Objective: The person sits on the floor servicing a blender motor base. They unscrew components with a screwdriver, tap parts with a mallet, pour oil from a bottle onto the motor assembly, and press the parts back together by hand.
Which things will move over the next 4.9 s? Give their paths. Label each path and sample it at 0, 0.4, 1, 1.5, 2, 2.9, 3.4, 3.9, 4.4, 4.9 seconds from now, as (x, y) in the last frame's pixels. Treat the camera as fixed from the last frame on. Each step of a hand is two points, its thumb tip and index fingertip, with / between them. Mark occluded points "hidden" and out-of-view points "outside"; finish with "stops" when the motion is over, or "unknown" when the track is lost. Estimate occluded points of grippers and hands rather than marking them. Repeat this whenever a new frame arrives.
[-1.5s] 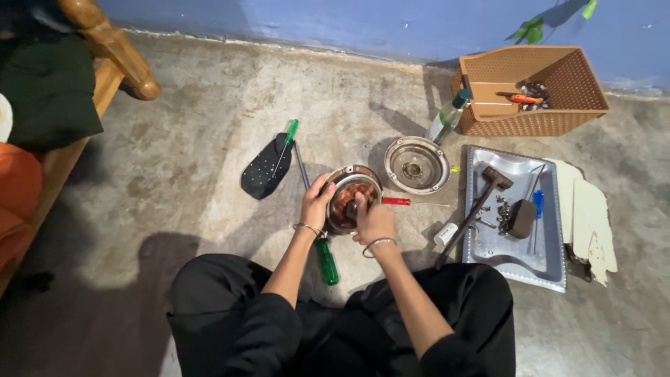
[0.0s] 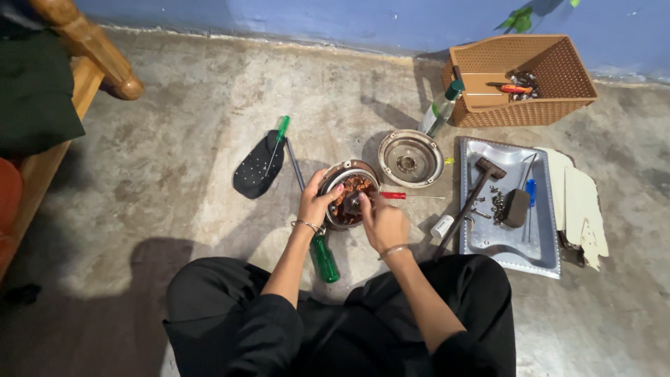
round metal motor assembly with copper coils: (350, 195) (350, 194) (354, 195) (355, 194) (357, 196) (356, 196) (363, 199) (364, 194) (350, 189) (350, 189)
oil bottle with green cap: (440, 110) (440, 110) (440, 110) (440, 110) (440, 110) (440, 110) (438, 116) (443, 112) (367, 207) (361, 206)
left hand: (341, 187)/(335, 171) (328, 179)/(332, 172) (333, 179)/(337, 173) (333, 178)/(337, 173) (333, 179)/(338, 175) (329, 177)/(333, 173) (347, 192)/(341, 179) (352, 187)/(332, 161) (382, 231)/(353, 177) (362, 226)/(354, 189)
right hand: (362, 203)/(368, 195) (334, 208)/(360, 180) (347, 214)/(376, 196) (349, 215)/(369, 206) (357, 205)/(360, 177) (377, 193)/(374, 214) (443, 96)/(451, 74) (456, 96)/(465, 77) (381, 191)/(377, 171) (365, 179)/(388, 185)

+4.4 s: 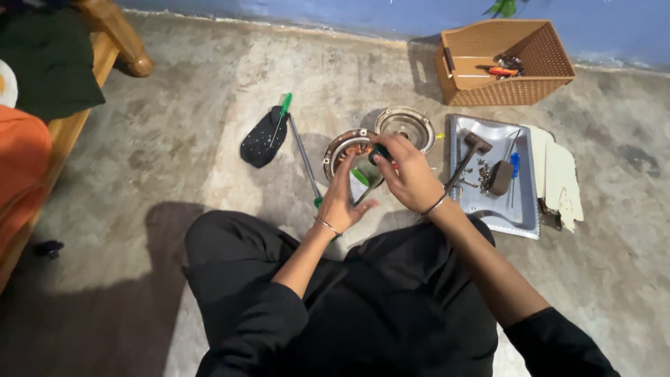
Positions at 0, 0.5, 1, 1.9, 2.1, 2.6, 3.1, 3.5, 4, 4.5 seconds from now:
oil bottle with green cap: (365, 176) (359, 178) (361, 175) (384, 189) (404, 185) (407, 180) (409, 178) (412, 170) (414, 164) (414, 181)
left hand: (379, 202)/(352, 152) (360, 199)/(353, 164) (357, 201)/(352, 167) (376, 211)/(378, 180) (358, 180)/(364, 171) (355, 181)/(353, 160) (358, 180)/(360, 163) (360, 181)/(363, 164) (363, 180)/(365, 165) (367, 185)/(363, 165)
right hand: (378, 160)/(374, 142) (363, 153)/(384, 159) (369, 137)/(374, 150) (369, 188)/(385, 178) (389, 191)/(412, 168) (406, 193)/(400, 161) (407, 190)/(392, 161) (410, 181)/(392, 156) (412, 175)/(392, 150) (403, 172)/(426, 152)

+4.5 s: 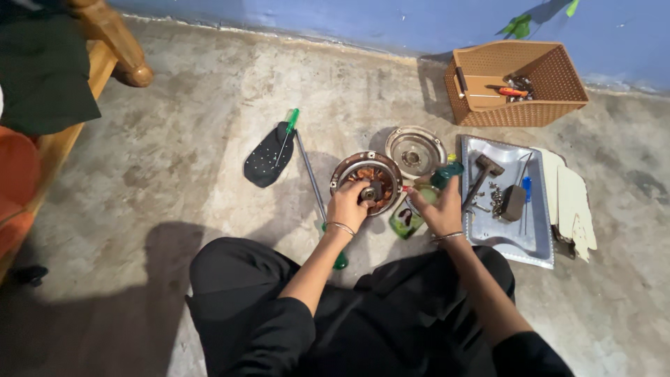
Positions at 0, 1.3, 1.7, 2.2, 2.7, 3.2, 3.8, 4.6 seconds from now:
round metal motor assembly with copper coils: (366, 183) (365, 195) (364, 191) (361, 191) (359, 192) (339, 188) (356, 184) (356, 183)
oil bottle with green cap: (423, 201) (434, 104) (438, 102) (438, 102) (438, 102) (438, 102) (438, 102) (449, 95)
left hand: (372, 203)/(368, 182) (355, 214)/(367, 203) (354, 155)/(348, 140) (328, 175)/(329, 172) (361, 162)/(355, 162) (317, 163)/(315, 168) (317, 174)/(326, 171) (315, 174)/(322, 172)
right hand: (411, 191)/(434, 171) (429, 93)/(449, 61) (390, 191)/(392, 183) (372, 195)/(383, 213) (354, 210)/(362, 196) (376, 181)/(371, 175) (460, 111)/(465, 101) (456, 84)/(467, 66)

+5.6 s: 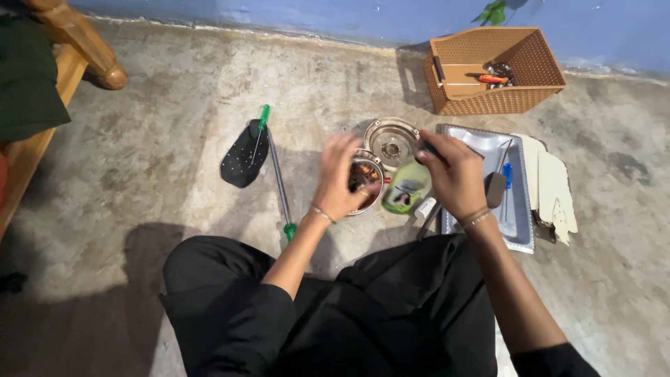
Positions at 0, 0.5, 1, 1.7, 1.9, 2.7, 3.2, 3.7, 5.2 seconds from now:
oil bottle with green cap: (410, 182) (403, 140) (401, 167) (417, 192) (416, 179) (409, 153) (410, 145) (422, 144) (408, 155)
left hand: (375, 187)/(357, 144) (393, 163)/(407, 108) (370, 146)/(360, 123) (334, 169)/(341, 168) (328, 164)/(341, 172) stops
right hand: (422, 155)/(423, 134) (430, 86)/(418, 99) (389, 183)/(399, 158) (418, 208)/(417, 178) (417, 194)/(414, 168) (412, 167)/(399, 139) (416, 159)/(400, 132) (429, 158)/(413, 133) (418, 165)/(398, 142)

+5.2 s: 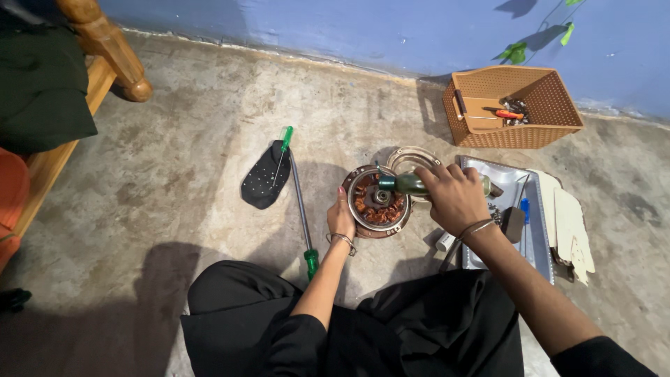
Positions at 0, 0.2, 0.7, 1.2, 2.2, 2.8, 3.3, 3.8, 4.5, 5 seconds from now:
round metal motor assembly with copper coils: (377, 201) (378, 202) (377, 201) (375, 199) (362, 199) (356, 206) (360, 204) (362, 194) (373, 197) (372, 196)
oil bottle with green cap: (431, 184) (430, 186) (432, 185) (442, 190) (439, 165) (407, 118) (396, 117) stops
left hand: (340, 184)/(352, 194) (341, 184)/(352, 194) (340, 183)/(352, 191) (336, 182)/(351, 192) (324, 188)/(341, 200) (316, 200)/(335, 211) (320, 196)/(337, 208) (323, 188)/(340, 198) (340, 191)/(350, 204) (339, 193)/(350, 201)
right hand: (437, 193)/(419, 170) (435, 194)/(418, 171) (437, 194)/(420, 171) (441, 200)/(430, 173) (433, 147)/(466, 121) (400, 94)/(434, 70) (397, 110)/(412, 88) (360, 217)/(374, 198) (365, 224)/(373, 205) (356, 218)/(370, 197)

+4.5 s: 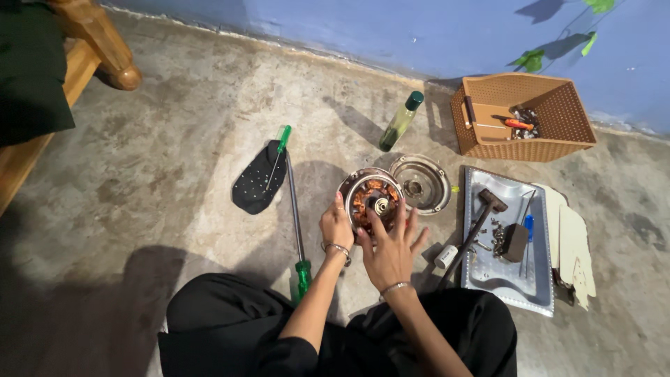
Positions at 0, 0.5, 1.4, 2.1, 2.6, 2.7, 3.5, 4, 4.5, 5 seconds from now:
round metal motor assembly with copper coils: (372, 201) (370, 200) (370, 209) (366, 207) (367, 207) (372, 208) (366, 213) (369, 209) (362, 215) (361, 217)
left hand: (337, 193)/(347, 206) (336, 195)/(347, 203) (335, 191)/(341, 202) (334, 180)/(337, 189) (338, 182)/(340, 193) (345, 185)/(346, 196) (347, 200)/(336, 209) (367, 187)/(362, 172) (359, 194)/(356, 176) (355, 202)/(351, 182)
right hand: (361, 231)/(370, 210) (352, 224)/(368, 202) (389, 204)/(377, 202) (382, 221)/(368, 198) (385, 223)/(386, 211) (390, 223)/(392, 212) (361, 236)/(367, 216) (365, 225)/(366, 207) (367, 242)/(364, 229) (372, 246)/(362, 239)

